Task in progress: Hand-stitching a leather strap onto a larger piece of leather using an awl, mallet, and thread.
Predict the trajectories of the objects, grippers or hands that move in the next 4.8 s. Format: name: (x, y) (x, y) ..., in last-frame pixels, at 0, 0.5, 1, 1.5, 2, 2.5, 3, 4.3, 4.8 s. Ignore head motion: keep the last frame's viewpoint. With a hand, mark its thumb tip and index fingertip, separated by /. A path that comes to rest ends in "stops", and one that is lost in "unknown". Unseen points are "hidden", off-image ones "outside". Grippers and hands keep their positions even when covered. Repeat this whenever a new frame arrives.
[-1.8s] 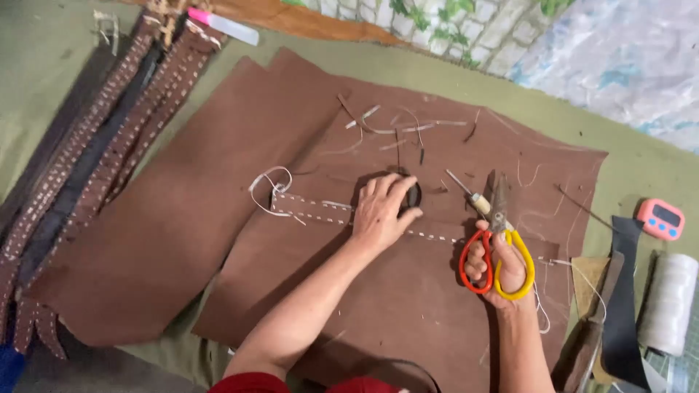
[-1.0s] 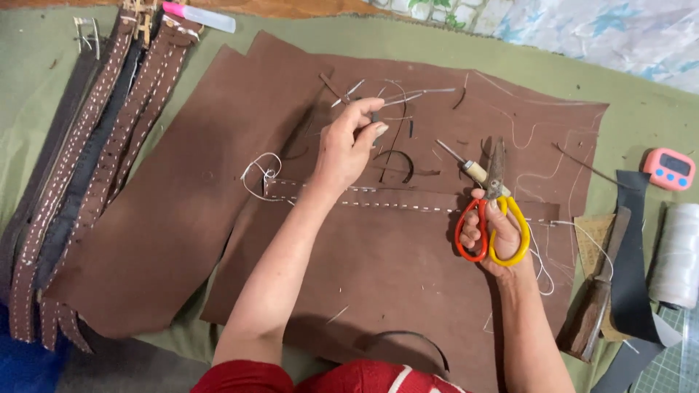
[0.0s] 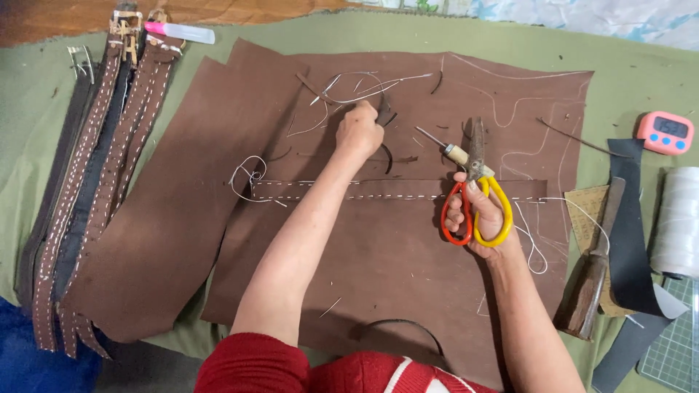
scissors with red and yellow handles: (476, 180) (477, 185) (432, 209) (435, 215) (433, 217) (440, 219) (436, 228) (469, 288) (465, 292)
thin dark leather offcut: (381, 106) (352, 86) (404, 213) (398, 212) (411, 209) (402, 231) (389, 214) (360, 111) (360, 111)
left hand: (375, 125)/(371, 118) (364, 103)/(373, 92) (404, 233)/(416, 230) (392, 228)/(405, 233) (392, 236)/(401, 244) (395, 219)/(398, 212) (374, 183)/(371, 182) (308, 203)/(306, 179) (305, 204)/(306, 180)
right hand: (470, 182)/(458, 174) (468, 190)/(459, 181) (421, 218)/(412, 213) (420, 229)/(415, 209) (438, 222)/(414, 213) (409, 248)/(420, 213) (405, 255)/(413, 224) (474, 314)/(471, 273) (508, 191)/(536, 174)

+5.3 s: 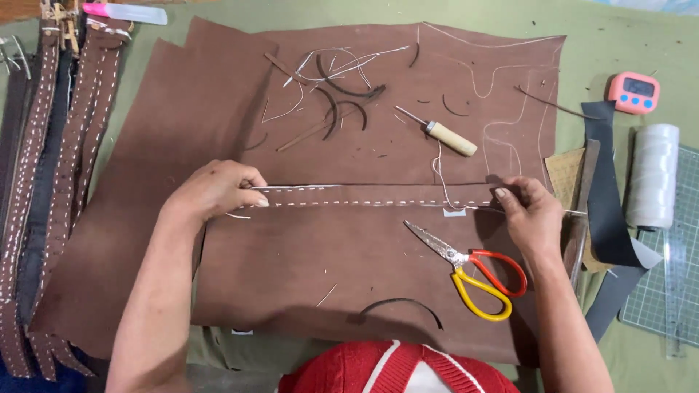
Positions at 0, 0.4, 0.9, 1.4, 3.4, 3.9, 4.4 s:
brown leather strap with white stitching: (377, 195) (372, 191) (356, 192) (347, 190) (343, 198) (339, 203) (335, 207)
white thread with needle: (441, 180) (441, 180) (441, 180) (431, 168) hidden (429, 295) (429, 295)
left hand: (261, 207)/(262, 198) (249, 206)/(249, 185) (397, 197)/(398, 183) (410, 196)/(406, 177) (405, 201)/(404, 187) (402, 208)/(406, 194) (390, 209)/(394, 201)
right hand: (499, 193)/(505, 181) (496, 196)/(508, 180) (447, 193)/(445, 189) (447, 189)/(440, 186) unknown

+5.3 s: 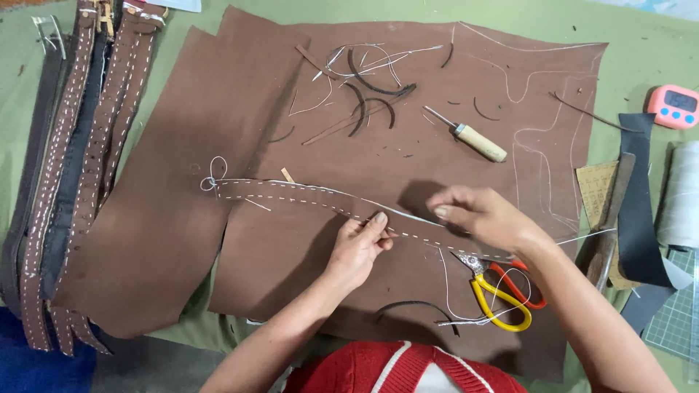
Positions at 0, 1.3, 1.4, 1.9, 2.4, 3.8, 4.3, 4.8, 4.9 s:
scissors with red and yellow handles: (481, 270) (481, 270) (481, 270) (481, 268) (513, 313) (562, 311) stops
brown leather strap with white stitching: (366, 212) (371, 220) (367, 215) (379, 185) (380, 182) (385, 176) (389, 184) (385, 193) (388, 193)
white thread with needle: (448, 295) (272, 123) (275, 129) stops
left hand: (384, 217)/(384, 222) (390, 231)/(390, 243) (389, 232)/(389, 242) (403, 193)/(399, 186) (401, 188)/(395, 173) (410, 185)/(407, 186) (408, 193)/(405, 195) (399, 207)/(403, 197) (404, 205)/(408, 194)
right hand: (436, 210)/(429, 208) (283, 48)/(287, 43) (352, 156)/(349, 145) (501, 310)/(502, 280) (536, 365)/(528, 318) unknown

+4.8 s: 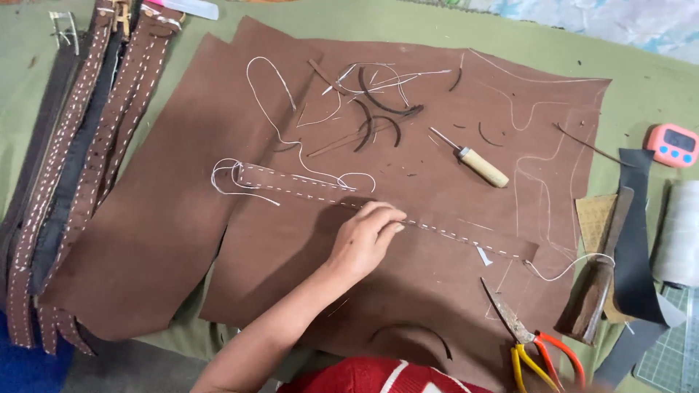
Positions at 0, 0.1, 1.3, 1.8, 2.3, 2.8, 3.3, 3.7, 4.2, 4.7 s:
brown leather strap with white stitching: (388, 212) (391, 212) (399, 204) (397, 204) (395, 208) (392, 205) (391, 203) (391, 202) (405, 197) (408, 194)
left hand: (400, 226)/(406, 217) (406, 225)/(411, 214) (410, 218)/(420, 206) (419, 216)/(422, 211) (421, 214)/(421, 215) (419, 215)/(420, 209) (419, 216)/(420, 205) (419, 215)/(420, 203) (420, 197)/(417, 197) (383, 197)/(376, 187)

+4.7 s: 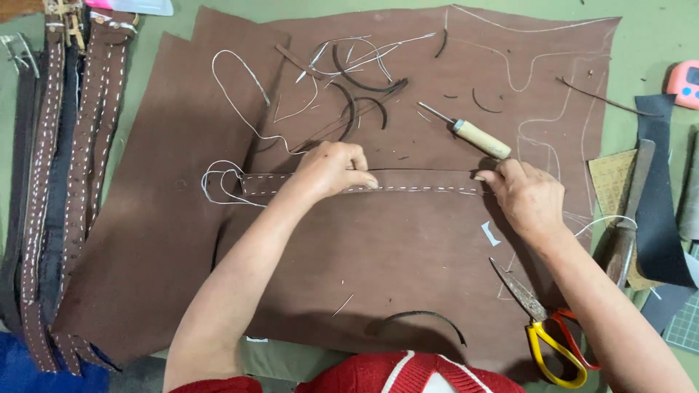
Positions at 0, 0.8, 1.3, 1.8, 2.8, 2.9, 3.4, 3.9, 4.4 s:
awl with pale wooden handle: (472, 133) (472, 133) (472, 133) (468, 133) (459, 177) (459, 176) (457, 176) (456, 174) (394, 164)
left hand: (373, 186)/(365, 176) (327, 157)/(322, 160) (378, 173)/(372, 170) (418, 214)/(403, 179) (416, 213)/(406, 179) (416, 214)/(406, 179) (417, 214)/(405, 179) (417, 214)/(405, 180) (411, 188)/(392, 150)
right hand: (482, 176)/(503, 175) (493, 173)/(524, 173) (503, 172)/(526, 176) (472, 158)/(489, 133) (469, 175)/(476, 173) (468, 175)/(474, 173) (465, 175)/(471, 172) (463, 174)/(470, 171) (383, 171)/(403, 158)

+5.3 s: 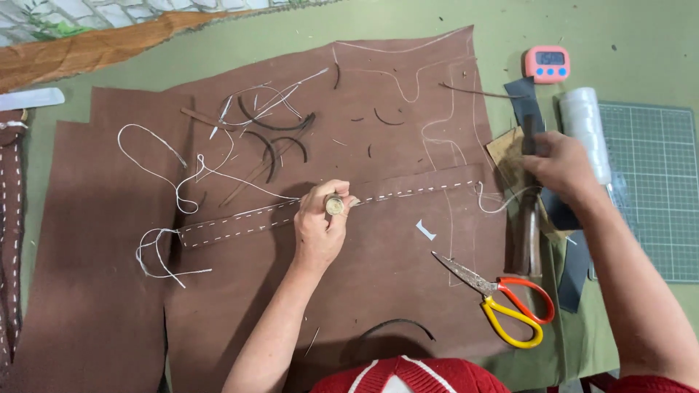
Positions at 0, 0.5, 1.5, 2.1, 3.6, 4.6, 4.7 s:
awl with pale wooden handle: (334, 204) (332, 203) (323, 180) (325, 187) (334, 179) (342, 181) (345, 179)
chisel with dark wooden handle: (529, 191) (563, 165) (551, 202) (376, 216) (366, 177) (442, 152) (442, 152)
left hand: (349, 199)/(344, 190) (348, 200)/(341, 190) (341, 189)/(337, 183) (343, 192)/(338, 193) (349, 181)/(336, 188) (353, 185)/(344, 171) (347, 195)/(336, 174)
right hand: (523, 161)/(535, 146) (627, 164)/(609, 163) (526, 237)/(537, 236) (416, 231)/(386, 188) (408, 193)/(385, 157) (342, 216)/(351, 161) (321, 202)/(336, 171)

